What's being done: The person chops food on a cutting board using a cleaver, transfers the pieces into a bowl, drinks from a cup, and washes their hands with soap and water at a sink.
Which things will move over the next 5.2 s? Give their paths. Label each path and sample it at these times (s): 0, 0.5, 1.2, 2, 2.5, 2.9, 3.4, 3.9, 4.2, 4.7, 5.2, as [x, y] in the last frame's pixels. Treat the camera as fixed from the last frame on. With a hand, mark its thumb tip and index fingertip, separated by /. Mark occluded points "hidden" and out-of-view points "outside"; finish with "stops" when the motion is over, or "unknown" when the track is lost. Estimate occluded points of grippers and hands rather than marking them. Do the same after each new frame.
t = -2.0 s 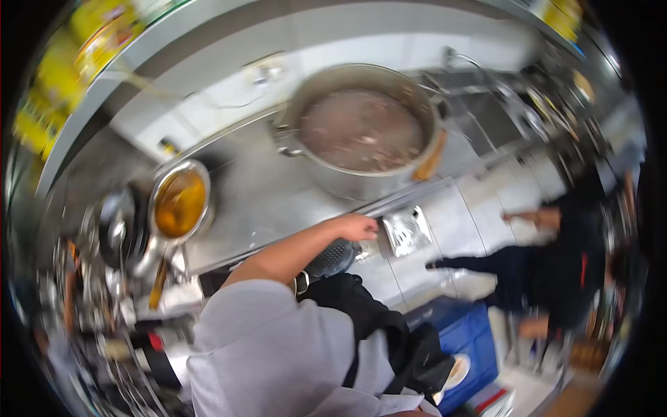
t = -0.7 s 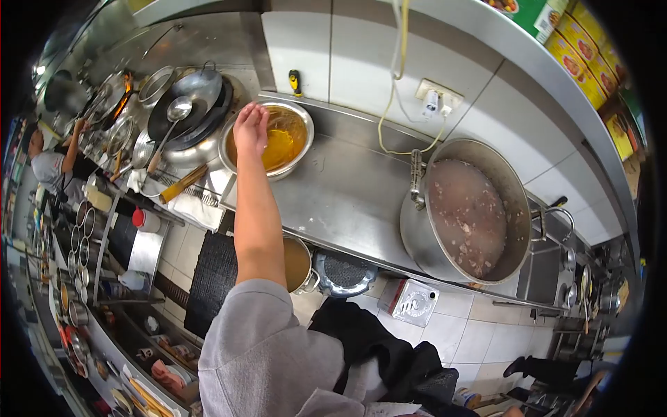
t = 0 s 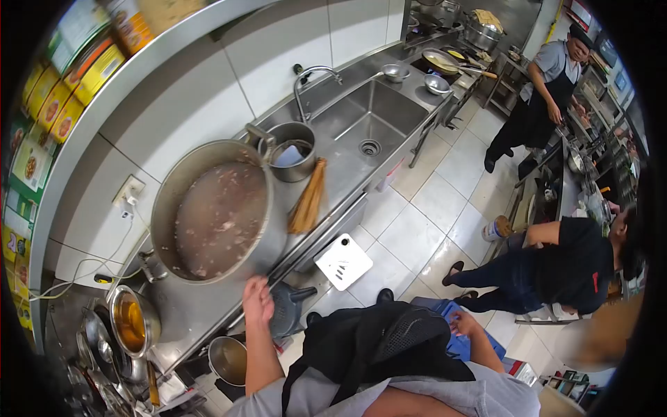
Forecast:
blue sponge: [289, 156] [289, 156] [289, 156] [289, 156] [289, 156] [289, 156] [289, 156] [287, 155] [341, 97] [361, 86] [374, 67]
left hand: [260, 280]/[258, 279] [345, 108]/[353, 118] [341, 93]/[349, 88] [341, 127]/[346, 130] [326, 109]/[326, 111] [334, 104]/[339, 99] [316, 110]/[309, 110] [287, 149]/[279, 150] [348, 94]/[336, 95] [357, 88]/[367, 85] [364, 95]/[367, 93]
right hand: [451, 322]/[450, 318] [459, 178]/[452, 166] [353, 93]/[347, 90] [313, 113]/[314, 116] [343, 101]/[341, 101] [329, 111]/[333, 114] [346, 110]/[344, 112] [338, 110]/[346, 112] [338, 89]/[330, 96] [359, 87]/[355, 86] [364, 59]/[362, 64]

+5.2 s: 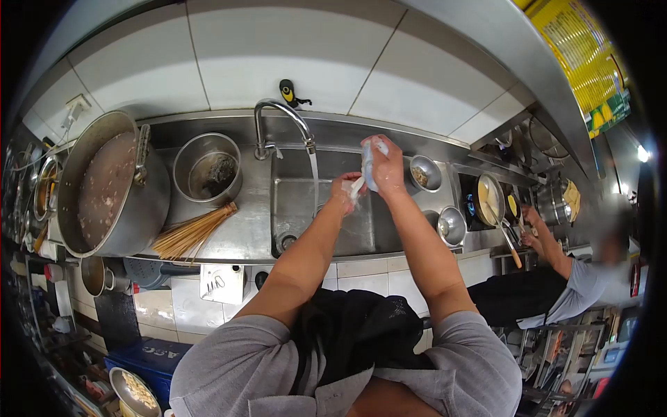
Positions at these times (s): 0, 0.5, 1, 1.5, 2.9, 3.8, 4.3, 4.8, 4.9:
blue sponge: [370, 165] [354, 162] [375, 162] [383, 182] [352, 169] [362, 169] [354, 142] [304, 180] [274, 174]
left hand: [352, 173]/[359, 173] [341, 152]/[365, 152] [367, 197]/[371, 189] [380, 197]/[380, 194] [363, 155]/[369, 145] [379, 153]/[380, 157] [376, 133]/[375, 140] [306, 194]/[308, 174] [275, 188]/[278, 169]
right hand: [370, 143]/[362, 145] [356, 162]/[363, 150] [374, 165]/[374, 154] [385, 171]/[377, 166] [375, 129]/[370, 119] [388, 155]/[381, 154] [359, 163]/[343, 160] [331, 182]/[323, 182] [321, 180]/[314, 186]

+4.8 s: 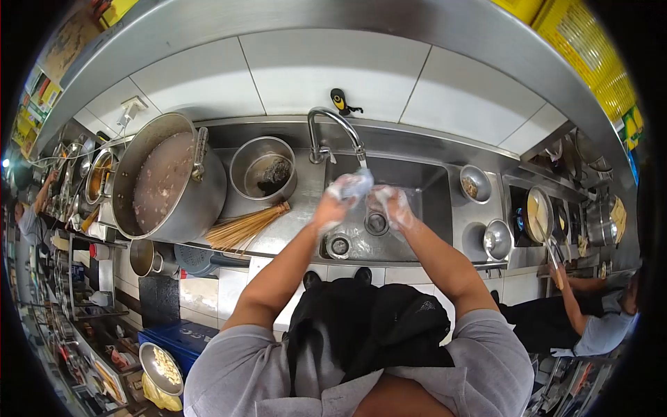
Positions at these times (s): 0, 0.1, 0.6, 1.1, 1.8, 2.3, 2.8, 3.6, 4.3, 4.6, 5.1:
blue sponge: [355, 185] [327, 178] [266, 161] [257, 177] stops
left hand: [355, 198]/[358, 179] [326, 191]/[328, 173] [276, 158]/[275, 146] [377, 169]/[377, 169] [352, 158]/[370, 162] [374, 157]/[390, 170] [361, 163]/[364, 165] [368, 180]/[364, 180] [348, 164]/[368, 163] [369, 164]/[374, 168] [358, 150]/[368, 156]
right hand: [380, 188]/[373, 188] [371, 186]/[365, 191] [338, 161]/[342, 162] [331, 182]/[333, 190] [364, 165]/[356, 169] [375, 156]/[367, 161] [368, 160]/[373, 158] [350, 176]/[352, 173] [350, 138]/[341, 143] [343, 143]/[344, 149] [361, 170]/[361, 166]

